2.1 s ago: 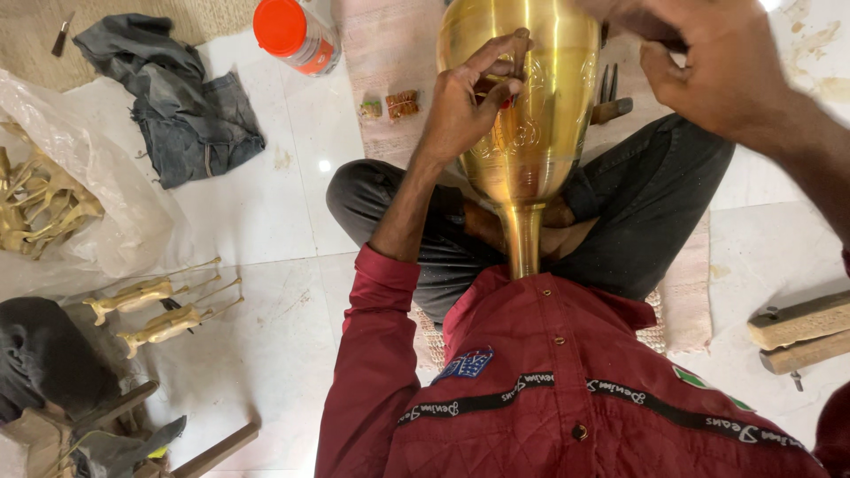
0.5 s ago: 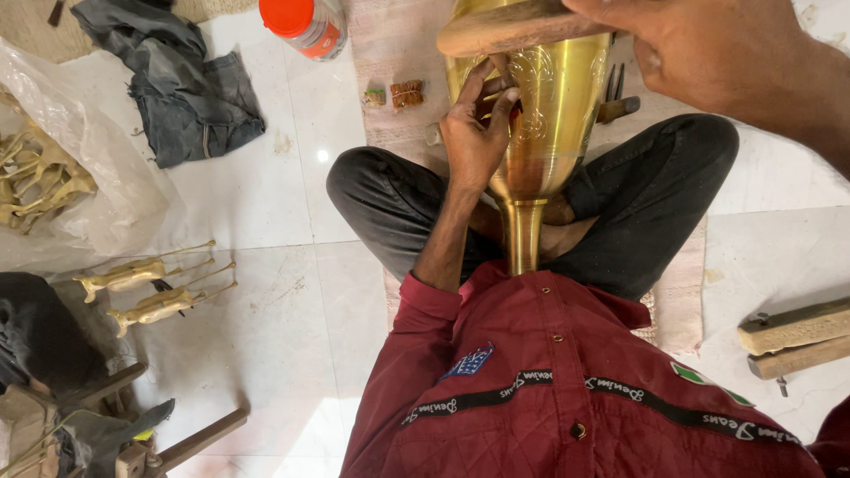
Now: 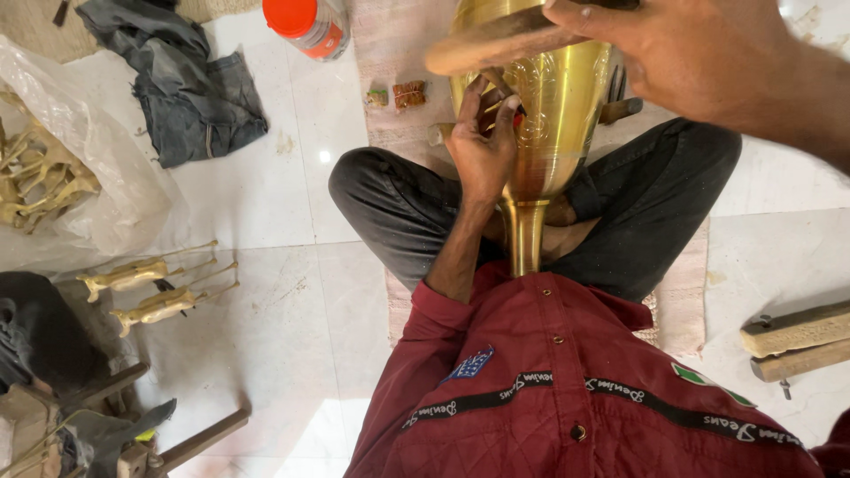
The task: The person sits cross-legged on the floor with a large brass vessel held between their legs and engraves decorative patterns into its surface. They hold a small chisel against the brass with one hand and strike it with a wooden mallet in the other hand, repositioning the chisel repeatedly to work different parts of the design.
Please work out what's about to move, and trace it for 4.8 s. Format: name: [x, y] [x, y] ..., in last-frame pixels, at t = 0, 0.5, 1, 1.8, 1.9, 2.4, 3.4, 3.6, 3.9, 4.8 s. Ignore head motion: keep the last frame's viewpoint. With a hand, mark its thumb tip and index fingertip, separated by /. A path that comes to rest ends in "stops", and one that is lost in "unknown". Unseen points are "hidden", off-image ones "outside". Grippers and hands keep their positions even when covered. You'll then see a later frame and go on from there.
wooden mallet stick: [545, 29] [516, 31] [499, 57] [523, 89] [493, 99] [606, 41] [599, 16] [625, 22] [582, 23] [612, 39]
small metal chisel: [502, 88] [495, 95] [494, 105] [497, 136] [499, 139] [506, 82] [511, 76] [514, 74] [519, 75] [526, 79]
left hand: [512, 102]/[490, 73] [510, 107]/[485, 81] [511, 113]/[485, 95] [519, 121]/[496, 107] [518, 123]/[495, 109] [510, 100]/[496, 57] [514, 98]/[504, 51] [515, 99]/[507, 52] [517, 97]/[513, 52] [521, 104]/[524, 58]
right hand: [624, 48]/[566, 10] [602, 50]/[541, 10] [572, 67]/[524, 47] [551, 102]/[509, 76] [551, 105]/[510, 78] [676, 61]/[643, 39] [649, 50]/outside [645, 50]/[625, 13] [656, 56]/[615, 17] [676, 80]/[638, 41]

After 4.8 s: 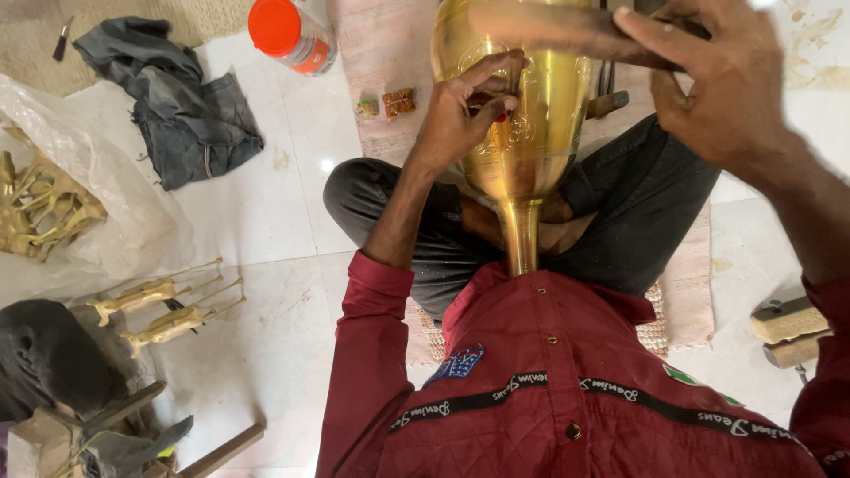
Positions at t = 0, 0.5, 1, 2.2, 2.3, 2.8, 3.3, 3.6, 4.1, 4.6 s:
wooden mallet stick: [594, 35] [639, 39] [649, 57] [580, 43] [573, 22] [528, 31] [558, 21] [576, 5] [530, 30] [583, 18]
small metal chisel: [514, 78] [518, 83] [521, 93] [495, 85] [496, 84] [498, 86] [493, 86] [494, 84] [497, 84] [456, 72]
left hand: [511, 104]/[510, 58] [512, 104]/[517, 60] [514, 114]/[526, 67] [499, 104]/[483, 60] [501, 103]/[486, 61] [504, 104]/[487, 62] [503, 101]/[481, 60] [503, 102]/[483, 61] [504, 102]/[485, 61] [474, 87]/[456, 56]
right hand: [661, 70]/[619, 35] [658, 83]/[645, 31] [648, 97]/[646, 38] [653, 52]/[609, 26] [650, 45]/[609, 22] [608, 39]/[561, 6] [635, 30]/outside [616, 31]/[576, 12] [614, 38]/[560, 1] [665, 42]/[618, 3]

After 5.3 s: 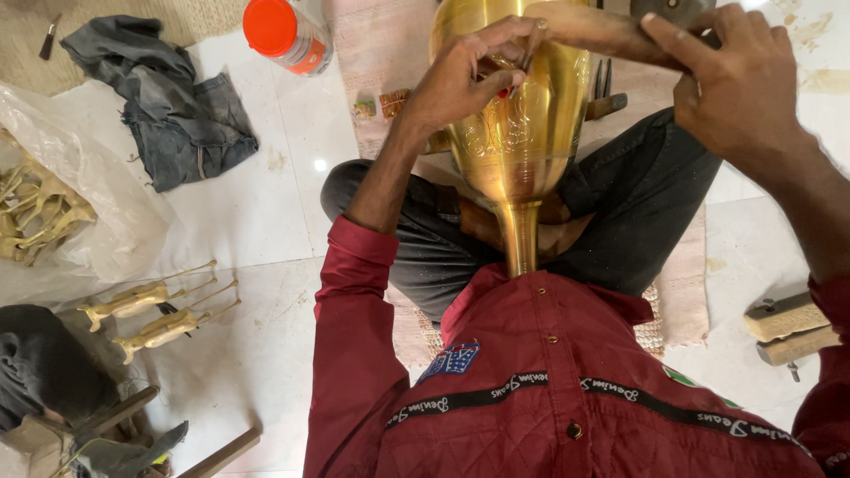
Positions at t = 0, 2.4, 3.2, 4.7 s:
wooden mallet stick: [622, 40] [525, 11] [688, 60] [684, 50]
small metal chisel: [530, 50] [481, 70] [540, 57] [543, 50]
left hand: [526, 74]/[542, 20] [495, 82]/[466, 51] [523, 74]/[555, 28] [531, 71]/[558, 20]
right hand: [694, 67]/[664, 21] [624, 33]/[617, 8] [694, 99]/[683, 40] [670, 77]/[681, 26]

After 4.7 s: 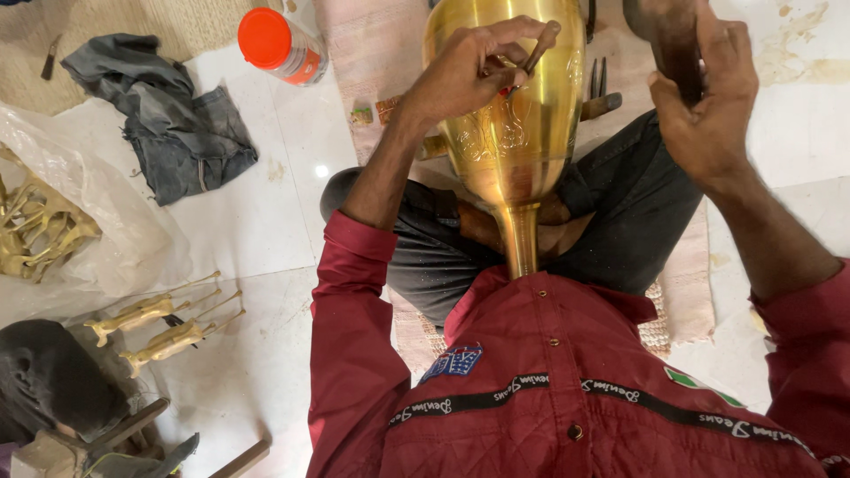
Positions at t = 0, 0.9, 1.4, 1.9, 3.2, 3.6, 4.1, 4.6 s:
wooden mallet stick: [677, 46] [598, 39] [544, 11] [503, 33] [578, 18] [559, 17] [558, 20] [538, 16]
small metal chisel: [537, 52] [497, 61] [494, 63] [477, 93] [511, 66] [508, 71] [505, 72] [496, 83]
left hand: [526, 73]/[550, 22] [503, 78]/[495, 23] [502, 79]/[487, 27] [488, 99]/[455, 73] [517, 86]/[513, 33] [510, 89]/[502, 45] [507, 94]/[498, 49] [503, 101]/[486, 65]
right hand: [665, 74]/[673, 23] [665, 57]/[634, 21] [636, 26]/[644, 21] [577, 33]/[527, 12] [680, 38]/[642, 14] [662, 36]/[626, 18] [658, 38]/[621, 15] [649, 42]/[593, 14]

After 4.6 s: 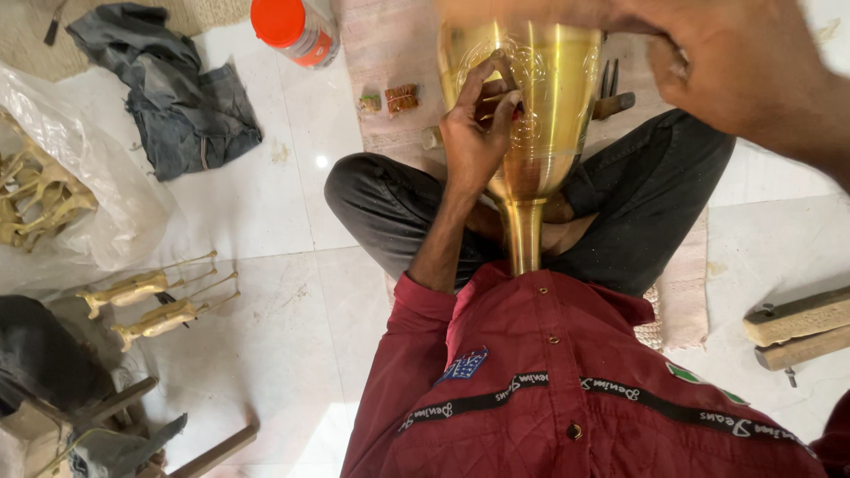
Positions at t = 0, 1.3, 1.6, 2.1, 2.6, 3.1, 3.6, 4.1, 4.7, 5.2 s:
wooden mallet stick: [558, 9] [524, 27] [502, 77] [511, 99] [577, 36] [557, 25] [496, 51] [491, 89] [502, 95] [503, 107]
small metal chisel: [507, 77] [493, 102] [489, 117] [491, 143] [486, 105] [495, 97] [488, 108] [491, 127] [491, 139] [492, 147]
left hand: [513, 96]/[499, 59] [503, 114]/[476, 85] [505, 120]/[479, 102] [508, 132]/[487, 116] [499, 114]/[482, 88] [508, 110]/[490, 78] [506, 114]/[492, 102] [512, 122]/[491, 110] [510, 123]/[486, 108] [512, 126]/[495, 115]
right hand: [666, 43]/[613, 10] [609, 49]/[557, 6] [566, 69]/[516, 48] [550, 111]/[498, 90] [650, 45]/[612, 18] [639, 39]/[593, 1] [604, 60]/[535, 21] [585, 78]/[519, 60] [593, 84]/[533, 68] [603, 113]/[547, 84]

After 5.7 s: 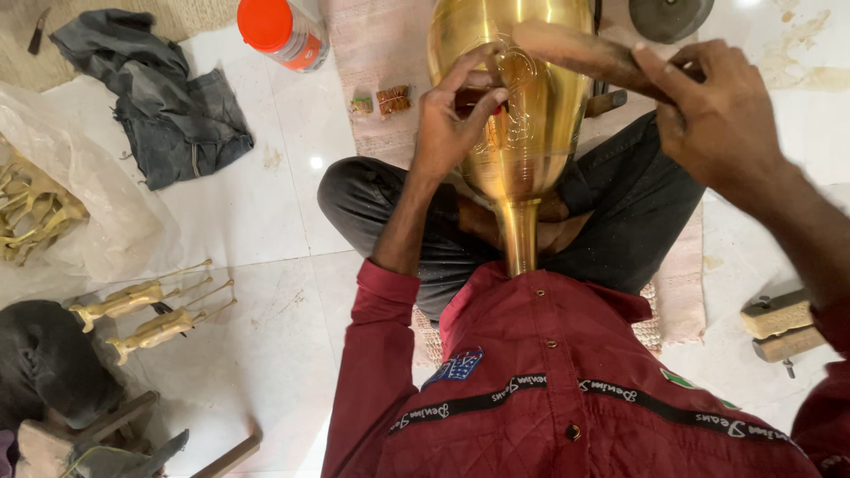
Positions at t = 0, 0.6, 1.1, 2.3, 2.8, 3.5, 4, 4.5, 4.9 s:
wooden mallet stick: [611, 64] [630, 26] [669, 65] [647, 109] [672, 45] [516, 0] [593, 35] [628, 13] [651, 18]
small metal chisel: [494, 74] [506, 67] [539, 78] [553, 96] [526, 68] [473, 83] [500, 55] [511, 54] [512, 56]
left hand: [501, 92]/[488, 46] [506, 93]/[500, 43] [520, 97]/[549, 55] [527, 100]/[565, 83] [519, 90]/[534, 52] [489, 99]/[468, 77] [505, 72]/[492, 22] [515, 76]/[511, 24] [517, 76]/[514, 23]
right hand: [662, 99]/[642, 57] [692, 57]/[657, 25] [672, 125]/[678, 80] [662, 164]/[683, 116] [671, 88]/[674, 25] [618, 33]/[565, 4] [662, 59]/[634, 21] [656, 41]/[629, 4] [662, 42]/[624, 3]

